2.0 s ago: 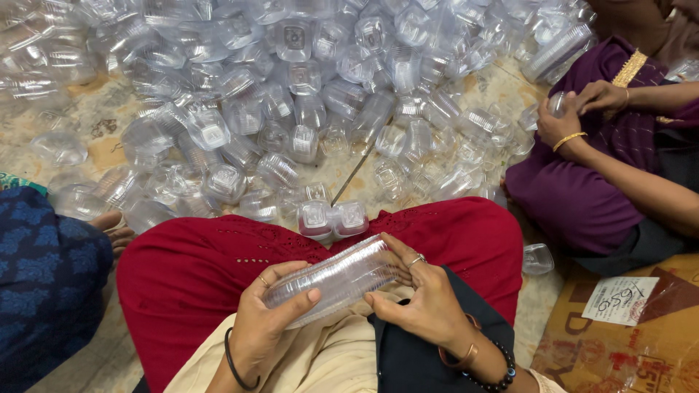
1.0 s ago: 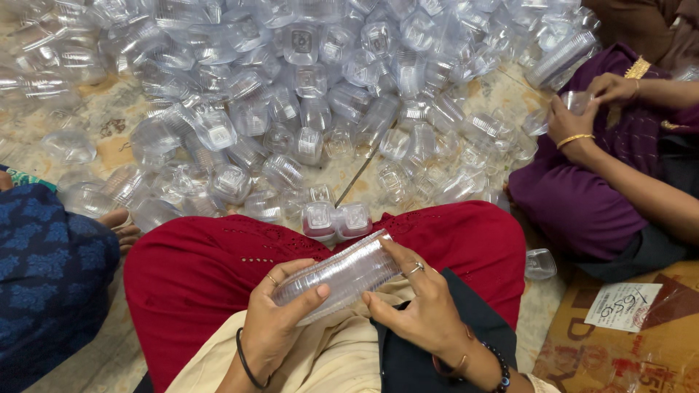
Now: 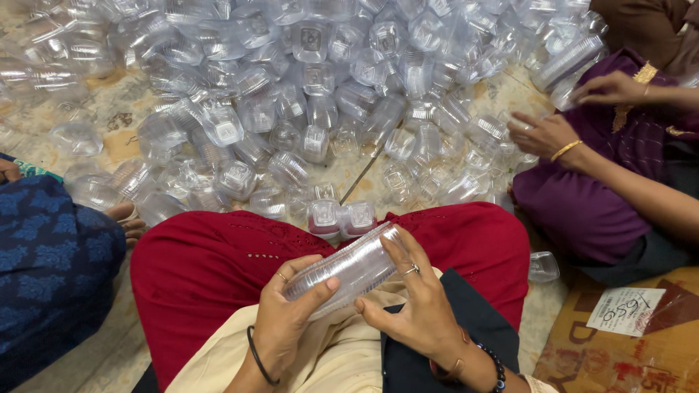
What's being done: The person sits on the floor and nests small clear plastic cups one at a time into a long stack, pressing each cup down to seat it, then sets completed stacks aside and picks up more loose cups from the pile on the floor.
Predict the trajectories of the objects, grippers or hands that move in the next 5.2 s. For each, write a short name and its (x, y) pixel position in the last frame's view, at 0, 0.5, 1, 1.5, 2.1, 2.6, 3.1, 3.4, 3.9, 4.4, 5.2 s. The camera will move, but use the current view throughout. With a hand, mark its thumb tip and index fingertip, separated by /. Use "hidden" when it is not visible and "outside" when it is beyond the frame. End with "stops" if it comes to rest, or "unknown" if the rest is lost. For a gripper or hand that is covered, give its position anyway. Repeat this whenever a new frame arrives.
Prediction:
long stack of clear plastic cups: (344, 271) (348, 269) (350, 269) (352, 268) (352, 271) (339, 309) (344, 328) (325, 324) (353, 309) (346, 298) (350, 291)
left hand: (332, 282)/(321, 260) (325, 276)/(326, 263) (326, 274)/(326, 260) (327, 275)/(328, 262) (326, 277)/(330, 269) (351, 332)/(339, 279) (368, 328)/(358, 288) (344, 288)/(339, 262) (344, 333)/(330, 297) (340, 321)/(327, 279) (339, 325)/(318, 275)
right hand: (360, 306)/(383, 240) (358, 307)/(378, 241) (356, 311)/(378, 241) (352, 311)/(367, 247) (350, 316)/(371, 249) (378, 304)/(366, 301) (389, 316)/(382, 315) (403, 214)/(402, 197) (374, 300)/(379, 278) (380, 303)/(375, 251) (378, 323)/(394, 261)

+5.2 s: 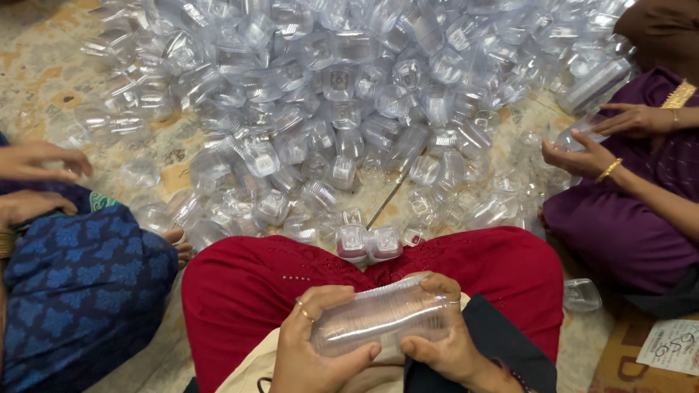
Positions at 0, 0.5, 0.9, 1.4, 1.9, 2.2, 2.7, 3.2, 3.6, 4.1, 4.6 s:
long stack of clear plastic cups: (380, 317) (383, 329) (382, 339) (381, 358) (374, 350) (375, 346) (367, 360) (348, 367) (352, 361) (368, 364) (382, 356)
small clear plastic cup: hidden hidden hidden hidden hidden hidden hidden (357, 298) (357, 295) (373, 308) hidden
left hand: (370, 350)/(349, 299) (379, 373)/(349, 326) (385, 354)/(373, 310) (395, 340)/(395, 335) (378, 331)/(383, 321) (388, 331)/(383, 311) (389, 340)/(381, 315) (348, 295)/(358, 291) (350, 289)/(355, 293) (372, 301)/(369, 292) (394, 371)/(393, 323)
right hand: (408, 350)/(424, 286) (407, 367)/(419, 266) (408, 350)/(405, 284) (408, 353)/(399, 305) (414, 329)/(405, 286) (409, 327)/(404, 285) (405, 346)/(403, 295) (417, 328)/(416, 286) (371, 370)/(382, 305) (387, 329)/(377, 293) (398, 336)/(406, 331)

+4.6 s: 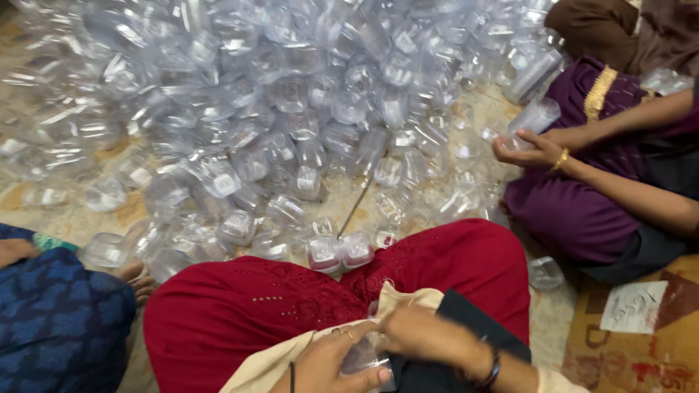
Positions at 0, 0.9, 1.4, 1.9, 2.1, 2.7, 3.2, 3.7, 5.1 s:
long stack of clear plastic cups: (366, 362) (338, 345) (352, 333) (351, 327) (347, 320) (326, 326) (323, 321) (325, 322) outside
left hand: (379, 376)/(374, 327) (361, 335)/(339, 285) (341, 362)/(317, 321) (360, 365)/(333, 307) (344, 357)/(319, 314) (291, 354)/(298, 315) (299, 346)/(299, 310) (314, 354)/(298, 312) (286, 296)/(257, 267)
right hand: (382, 339)/(389, 333) (356, 326)/(350, 329) (378, 305)/(374, 297) (376, 335)/(372, 292) (374, 331)/(364, 300) (365, 345)/(360, 306) (384, 297)/(351, 295) (375, 312)/(362, 312) (361, 261)/(351, 223)

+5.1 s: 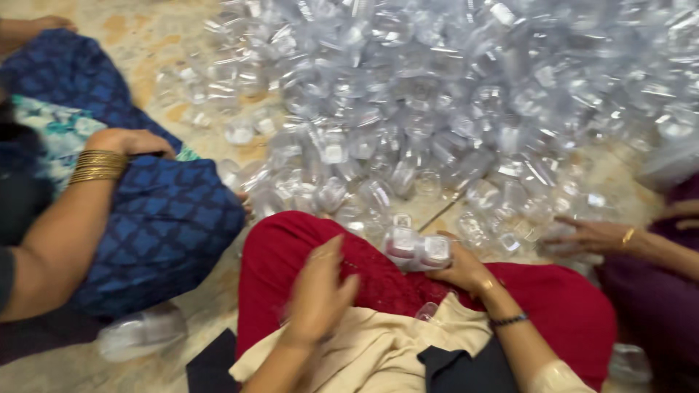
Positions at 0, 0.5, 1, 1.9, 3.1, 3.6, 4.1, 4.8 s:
stack of clear square cups: (401, 245) (405, 241) (413, 237) outside outside outside stops
stack of clear square cups: (433, 252) (436, 235) (469, 209) (176, 318) (24, 387) stops
left hand: (350, 277)/(335, 242) (399, 273)/(394, 221) (403, 252)/(395, 211) (175, 367)/(112, 392) (164, 367)/outside outside unknown
right hand: (424, 275)/(426, 236) (413, 253)/(413, 228) (438, 229)/(446, 207) (221, 323)/(222, 308) (223, 325)/(205, 310) (235, 304)/(229, 289) stops

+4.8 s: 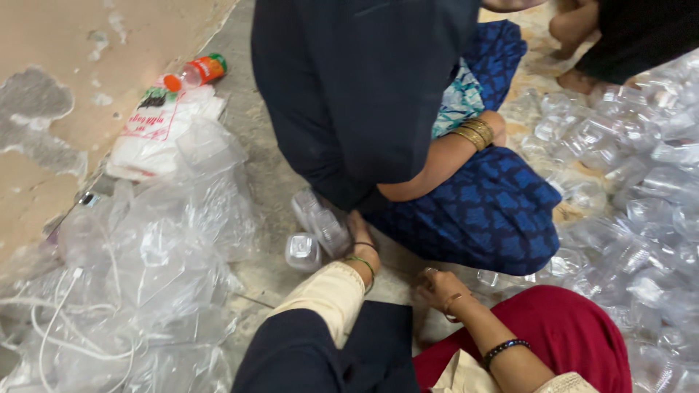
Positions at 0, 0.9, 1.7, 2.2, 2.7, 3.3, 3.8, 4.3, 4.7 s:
short stack of clear cups: hidden hidden hidden (659, 391) outside outside (580, 384) outside outside
few nested clear cups: hidden hidden hidden (581, 338) outside hidden hidden hidden hidden
left hand: (356, 257)/(364, 242) (324, 271)/(315, 253) (570, 346)/(569, 327) (556, 375)/(568, 341) outside outside (624, 370)/(592, 354) outside outside
right hand: (417, 288)/(417, 275) (431, 310)/(425, 288) outside (648, 383)/outside outside outside outside outside outside

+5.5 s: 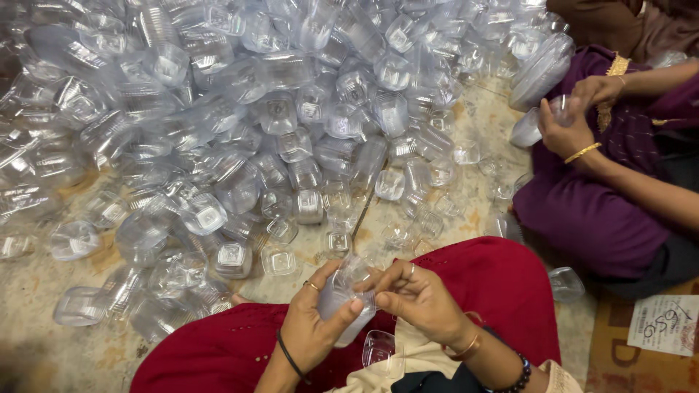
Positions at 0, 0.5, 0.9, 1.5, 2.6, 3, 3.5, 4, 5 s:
short stack of clear cups: (346, 306) (346, 339) (344, 388) (295, 358) (357, 383) (261, 345) (192, 294) outside hidden
small clear plastic cup: (360, 277) (390, 273) (396, 304) (394, 301) hidden hidden hidden hidden hidden
short ribbed stack of clear cups: hidden hidden hidden hidden hidden hidden hidden (257, 204) (338, 244)
left hand: (358, 304)/(340, 264) (323, 307)/(350, 286) (305, 340)/(366, 329) (265, 329)/(287, 299) (366, 388)/(344, 332) (234, 323)/(240, 297) (142, 285)/(168, 273) outside (266, 309)/(258, 260)
right hand: (380, 299)/(378, 293) (422, 272)/(414, 277) (434, 320)/(423, 307) (400, 327)/(398, 327) (374, 357)/(362, 342) (309, 261)/(304, 236) (226, 227)/(230, 189) (241, 235)/(227, 192) (346, 268)/(334, 220)

